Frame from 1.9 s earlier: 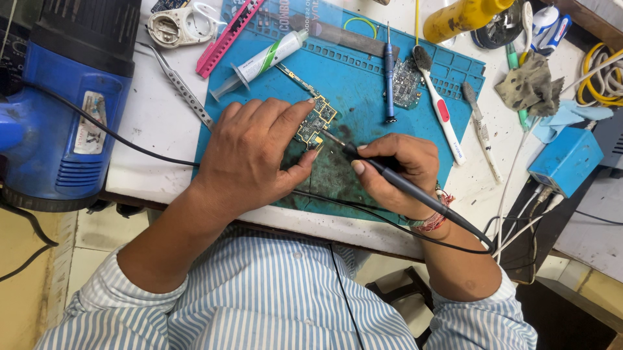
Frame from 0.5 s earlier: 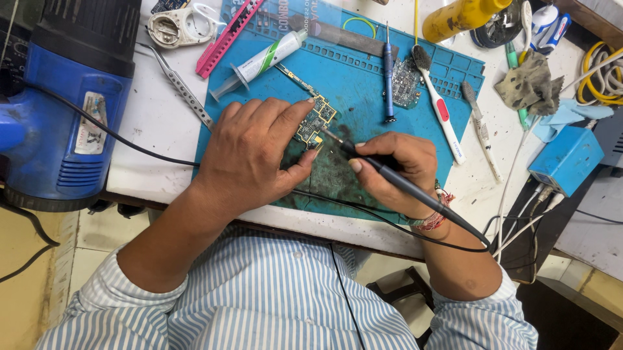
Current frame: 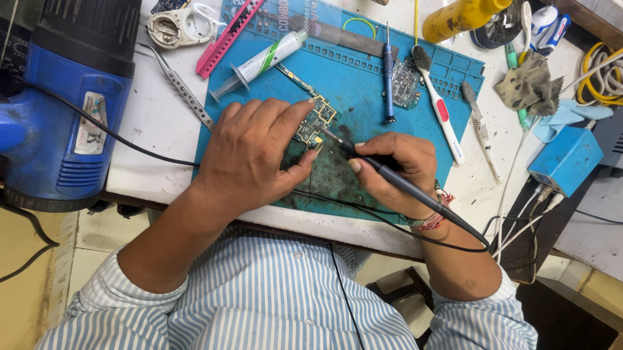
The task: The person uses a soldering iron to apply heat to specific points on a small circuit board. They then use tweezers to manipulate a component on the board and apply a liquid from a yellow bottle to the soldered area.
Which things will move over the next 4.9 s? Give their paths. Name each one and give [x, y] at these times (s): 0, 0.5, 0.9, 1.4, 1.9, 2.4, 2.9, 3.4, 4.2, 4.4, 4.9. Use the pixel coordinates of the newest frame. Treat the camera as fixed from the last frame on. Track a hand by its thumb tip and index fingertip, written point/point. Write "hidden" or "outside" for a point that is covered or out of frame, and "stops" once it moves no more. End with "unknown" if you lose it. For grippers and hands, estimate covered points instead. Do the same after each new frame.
black soldering iron: [399, 181] [398, 181] [397, 181] [406, 173] [410, 170] [407, 171] [402, 172] [402, 170] [398, 173] stops
left hand: [311, 154]/[306, 103] [310, 154]/[305, 103] [310, 154]/[305, 103] [317, 158]/[305, 97] [306, 159]/[302, 114] [313, 154]/[300, 114] [307, 151]/[307, 122] stops
right hand: [355, 162]/[363, 149] [352, 163]/[361, 148] [353, 161]/[361, 147] [368, 145]/[377, 134] [374, 139]/[380, 131] [366, 143]/[374, 132] [362, 149]/[369, 139] [363, 147]/[370, 136] [359, 148]/[368, 137] stops

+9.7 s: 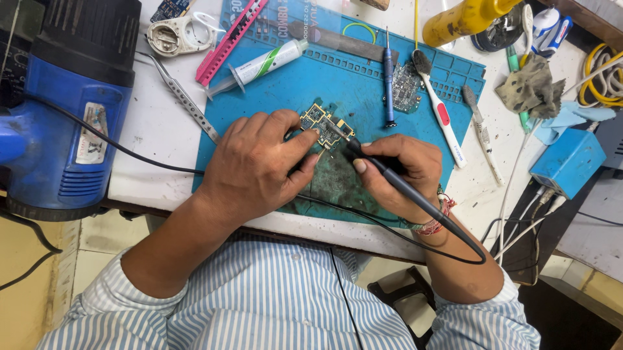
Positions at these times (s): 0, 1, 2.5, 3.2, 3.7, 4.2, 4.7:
black soldering iron: [398, 183] [401, 184] [410, 179] [437, 161] [417, 182] [404, 182] [404, 181]
left hand: [313, 159]/[311, 132] [314, 159]/[311, 133] [307, 157]/[307, 124] [330, 138]/[320, 89] [312, 118]/[324, 88] [299, 151]/[319, 100] [300, 153]/[319, 105]
right hand: [360, 159]/[369, 147] [363, 159]/[371, 148] [379, 153]/[385, 144] [418, 135]/[427, 122] [380, 162]/[387, 153] [367, 166]/[373, 157] [367, 164]/[372, 153]

